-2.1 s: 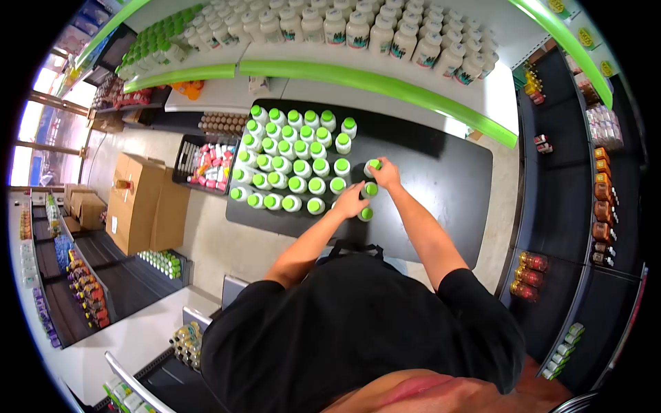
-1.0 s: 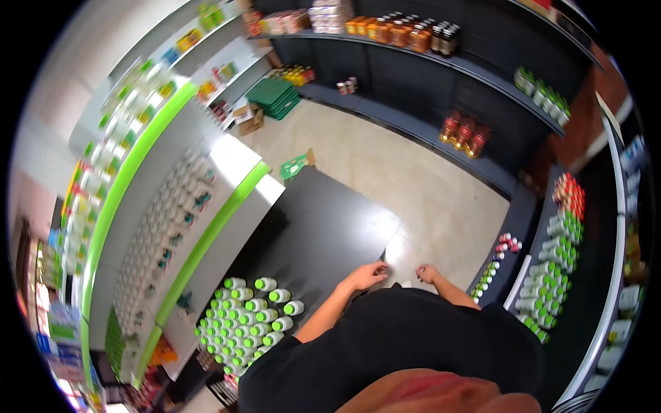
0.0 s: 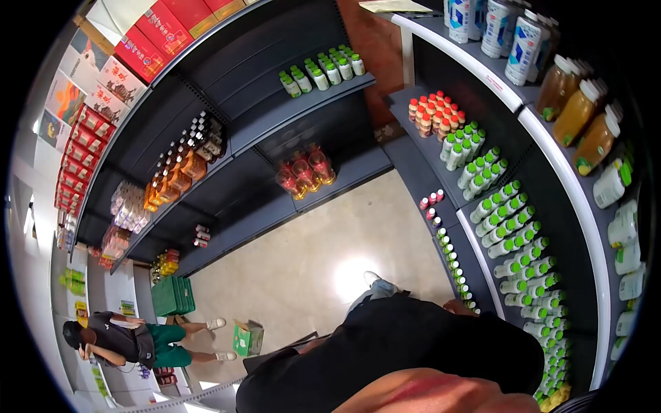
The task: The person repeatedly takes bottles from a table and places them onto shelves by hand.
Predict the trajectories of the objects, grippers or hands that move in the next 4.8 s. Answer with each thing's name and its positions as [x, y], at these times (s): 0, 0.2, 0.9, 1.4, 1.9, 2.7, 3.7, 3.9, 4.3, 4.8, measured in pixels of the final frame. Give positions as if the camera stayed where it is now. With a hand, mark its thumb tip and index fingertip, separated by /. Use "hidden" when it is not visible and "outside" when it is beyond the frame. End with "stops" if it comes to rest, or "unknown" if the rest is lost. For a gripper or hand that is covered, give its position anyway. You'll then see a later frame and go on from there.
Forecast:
white bottle with green cap: [320, 80] [320, 80] [320, 80] [320, 80] [320, 79] [319, 82] [317, 82] [317, 82] [309, 103] [295, 189]
left hand: [330, 352]/[329, 341] [320, 293]/[321, 292] [364, 203]/[369, 200] [293, 125]/[295, 127] [326, 79]/[314, 79] [324, 80]/[318, 81] [318, 83]/[314, 82] [319, 83]/[314, 82] [314, 105]/[306, 103] [302, 185]/[304, 191]
right hand: [444, 312]/[444, 307] [434, 272]/[435, 275] [425, 248]/[430, 247] [385, 145]/[384, 147] [407, 197]/[409, 202] [336, 87]/[339, 86] [309, 80]/[309, 77] [308, 80]/[309, 78] [300, 103]/[300, 101] [287, 193]/[290, 193]

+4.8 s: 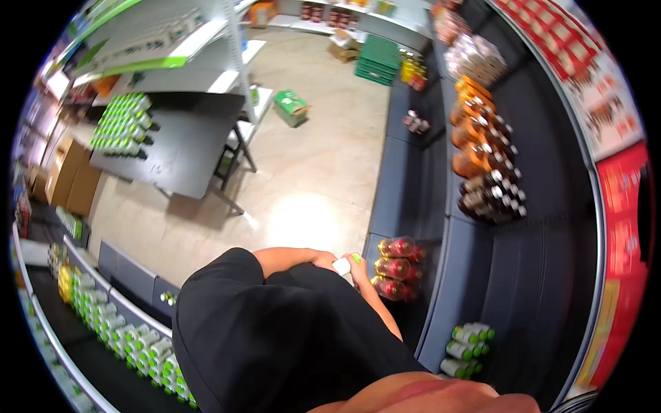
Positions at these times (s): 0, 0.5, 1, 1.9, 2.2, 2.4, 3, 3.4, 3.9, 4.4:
white bottle with green cap: [346, 264] [317, 215] [306, 194] [195, 263] [163, 247] [135, 235] [113, 204] [109, 166] [131, 106] [146, 106]
left hand: [336, 277]/[336, 271] [316, 219]/[312, 224] [309, 192]/[303, 203] [170, 273]/[176, 267] [140, 250]/[146, 246] [110, 233]/[115, 230] [95, 196]/[94, 191] [94, 161]/[95, 153] [115, 110]/[118, 102] [131, 114]/[134, 106]
right hand: [345, 255]/[343, 257] [313, 203]/[314, 208] [298, 181]/[306, 188] [183, 250]/[195, 259] [154, 243]/[160, 248] [133, 238]/[133, 239] [107, 201]/[108, 205] [101, 166]/[105, 162] [121, 106]/[128, 100] [136, 98]/[143, 97]

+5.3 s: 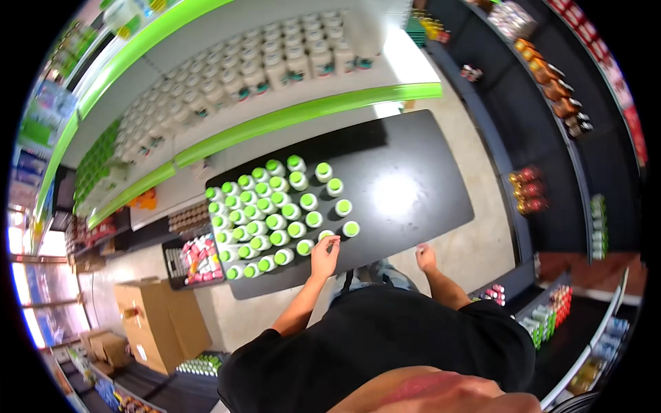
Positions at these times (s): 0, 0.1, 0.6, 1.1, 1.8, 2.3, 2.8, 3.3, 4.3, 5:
white bottle with green cap: hidden hidden [597, 204] [597, 204] [597, 204] [597, 204] [597, 204] [597, 204] [591, 204] [566, 222]
left hand: [339, 243]/[339, 239] [356, 245]/[357, 242] [460, 260]/[459, 256] [492, 272]/[492, 269] [484, 226]/[482, 228] [515, 217]/[513, 219] [539, 208]/[538, 209] [594, 209]/[594, 208] [598, 210]/[597, 204] [575, 229]/[570, 226]
right hand: [417, 248]/[418, 246] [423, 261]/[423, 261] [457, 279]/[455, 276] [597, 329]/[600, 326] unknown

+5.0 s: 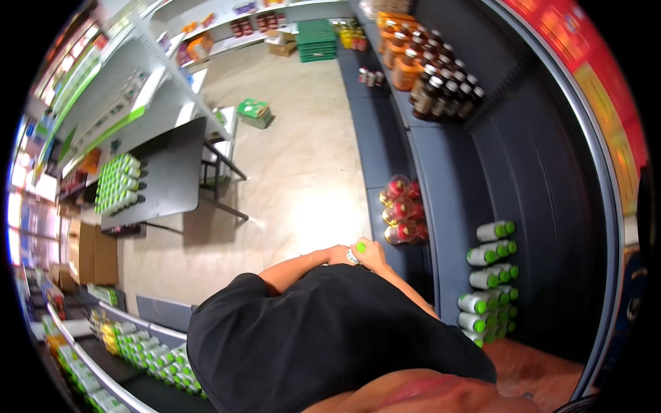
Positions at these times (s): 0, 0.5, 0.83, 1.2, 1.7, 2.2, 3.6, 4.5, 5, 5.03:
white bottle with green cap: [356, 252] [271, 231] [258, 239] [231, 219] [211, 197] [185, 223] [142, 221] [135, 150] stops
left hand: [355, 266]/[352, 259] [267, 241]/[267, 243] [247, 244]/[251, 244] [222, 218]/[227, 220] [201, 199]/[204, 204] [171, 224]/[179, 226] [130, 221]/[133, 222] [119, 153]/[125, 149] [111, 166]/[116, 161] [109, 168]/[112, 162]
right hand: [353, 245]/[361, 247] [255, 227]/[265, 224] [242, 232]/[254, 232] [214, 211]/[226, 211] [194, 186]/[203, 190] [170, 214]/[179, 216] [131, 209]/[135, 210] [125, 151]/[126, 146] stops

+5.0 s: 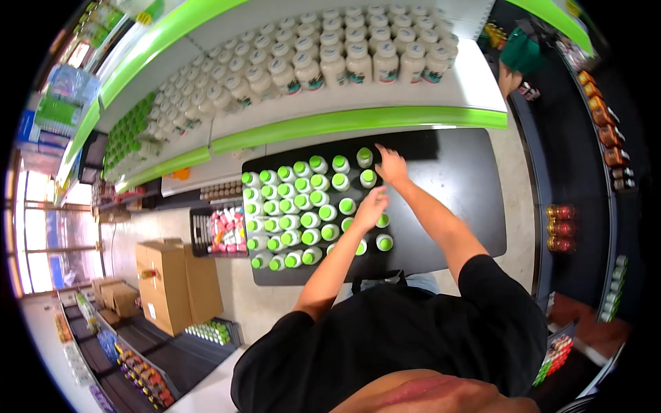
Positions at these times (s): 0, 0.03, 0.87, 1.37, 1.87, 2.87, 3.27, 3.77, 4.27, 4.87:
white bottle with green cap: hidden hidden hidden [619, 274] [619, 274] [619, 274] [619, 274] [619, 275] [618, 270] [586, 264]
left hand: [386, 201]/[386, 188] [389, 208]/[389, 193] [488, 294]/[491, 282] [526, 328]/[527, 324] [510, 278]/[506, 277] [562, 272]/[558, 271] [603, 279]/[602, 279] [621, 281]/[623, 272] [618, 275]/[619, 268] [592, 275]/[587, 267]
right hand: [379, 167]/[380, 147] [385, 170]/[389, 150] [495, 300]/[492, 298] [467, 357]/[464, 358] [507, 334]/[505, 332] [544, 328]/[543, 327] [586, 309]/[586, 307] [596, 296]/[596, 294] [625, 267]/[626, 266] [593, 260]/[591, 259]

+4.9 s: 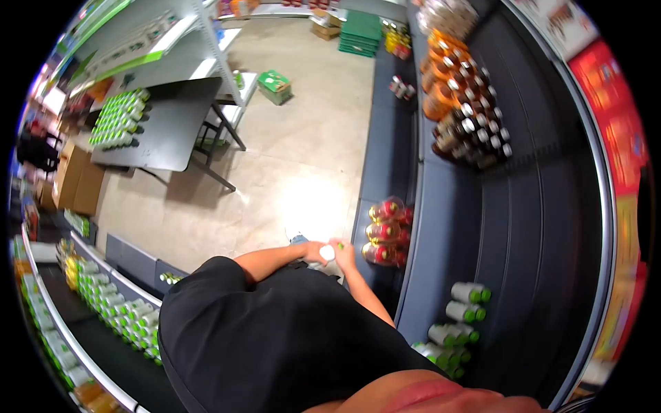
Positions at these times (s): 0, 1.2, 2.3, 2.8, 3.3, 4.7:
white bottle with green cap: [330, 251] [238, 156] [138, 194] [117, 163] [120, 134] [113, 131]
left hand: [326, 267]/[328, 254] [241, 165]/[238, 165] [148, 199]/[148, 200] [125, 173]/[128, 169] [121, 142]/[125, 138] [143, 163]/[150, 163]
right hand: [332, 241]/[333, 240] [234, 149]/[241, 154] [143, 190]/[146, 190] [119, 168]/[122, 163] [126, 140]/[130, 135] [177, 260]/[179, 262]

